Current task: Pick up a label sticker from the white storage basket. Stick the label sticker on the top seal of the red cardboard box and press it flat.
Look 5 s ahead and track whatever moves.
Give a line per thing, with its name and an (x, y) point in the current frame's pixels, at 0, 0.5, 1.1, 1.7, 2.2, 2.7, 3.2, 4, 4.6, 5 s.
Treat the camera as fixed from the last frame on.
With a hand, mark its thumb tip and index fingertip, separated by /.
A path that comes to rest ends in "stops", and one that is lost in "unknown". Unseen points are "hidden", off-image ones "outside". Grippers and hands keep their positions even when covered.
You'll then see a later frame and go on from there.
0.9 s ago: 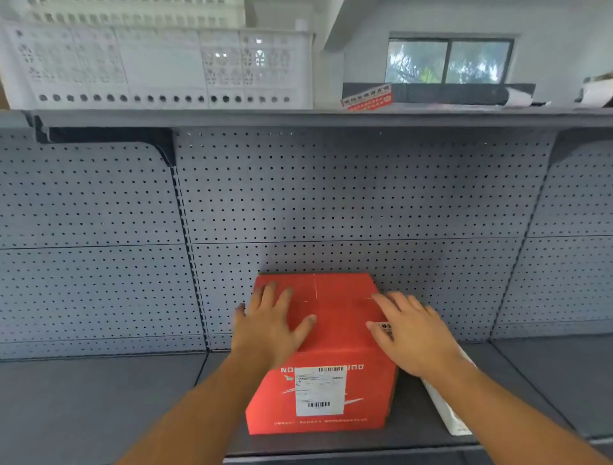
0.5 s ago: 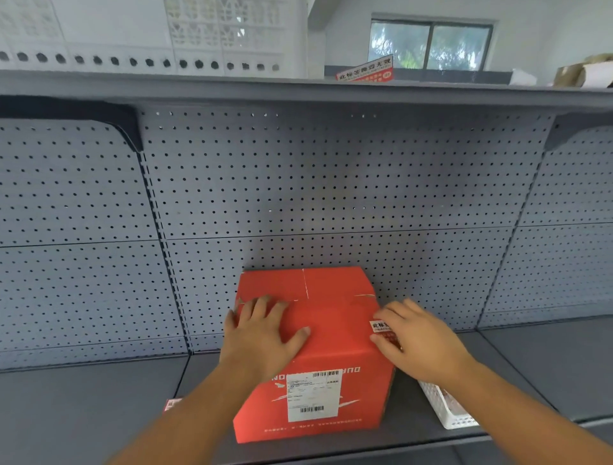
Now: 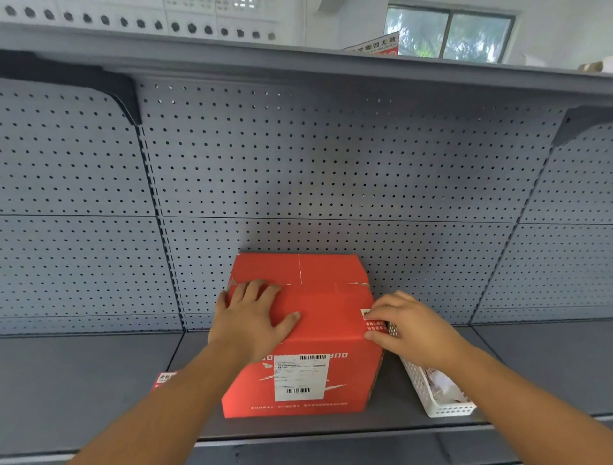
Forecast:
red and white label sticker: (376, 322) (375, 320) (382, 314) (400, 322) (442, 337) (356, 284) (325, 272) (308, 269) (305, 277) (304, 279)
left hand: (298, 309)/(282, 285) (296, 308)/(281, 285) (295, 309)/(280, 285) (296, 310)/(281, 285) (296, 310)/(281, 286) (328, 277)/(333, 283) (311, 267)/(312, 272) (290, 258)/(285, 278) (286, 273)/(279, 284) (286, 278)/(279, 285)
right hand: (366, 335)/(364, 317) (366, 328)/(367, 327) (393, 315)/(399, 325) (420, 327)/(432, 338) (436, 321)/(445, 338) (356, 276)/(360, 289) (339, 266)/(341, 264) (322, 263)/(329, 279) (319, 272)/(328, 285) (317, 275)/(327, 286)

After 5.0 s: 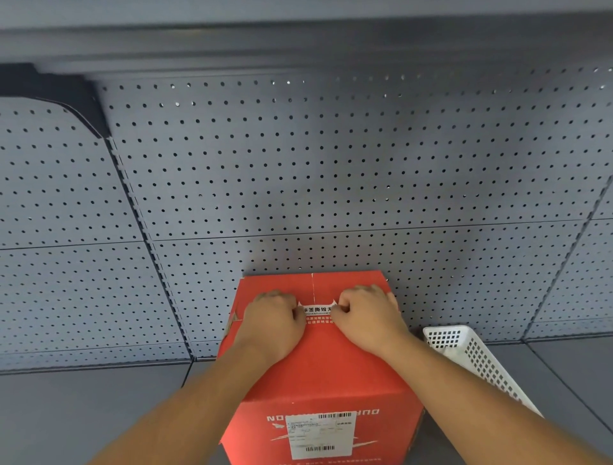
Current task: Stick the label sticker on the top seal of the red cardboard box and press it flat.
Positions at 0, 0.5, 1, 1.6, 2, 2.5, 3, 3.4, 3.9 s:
left hand: (297, 308)/(288, 321) (289, 317)/(318, 304) (299, 320)/(306, 307) (314, 336)/(324, 306) (297, 331)/(296, 331) (304, 338)/(312, 329) (307, 336)/(318, 307) (296, 334)/(302, 307) (295, 333)/(301, 305)
right hand: (335, 304)/(347, 319) (341, 306)/(324, 296) (335, 319)/(331, 297) (334, 332)/(319, 312) (345, 327)/(341, 324) (340, 335)/(332, 327) (331, 335)/(324, 302) (334, 329)/(332, 298) (336, 327)/(335, 299)

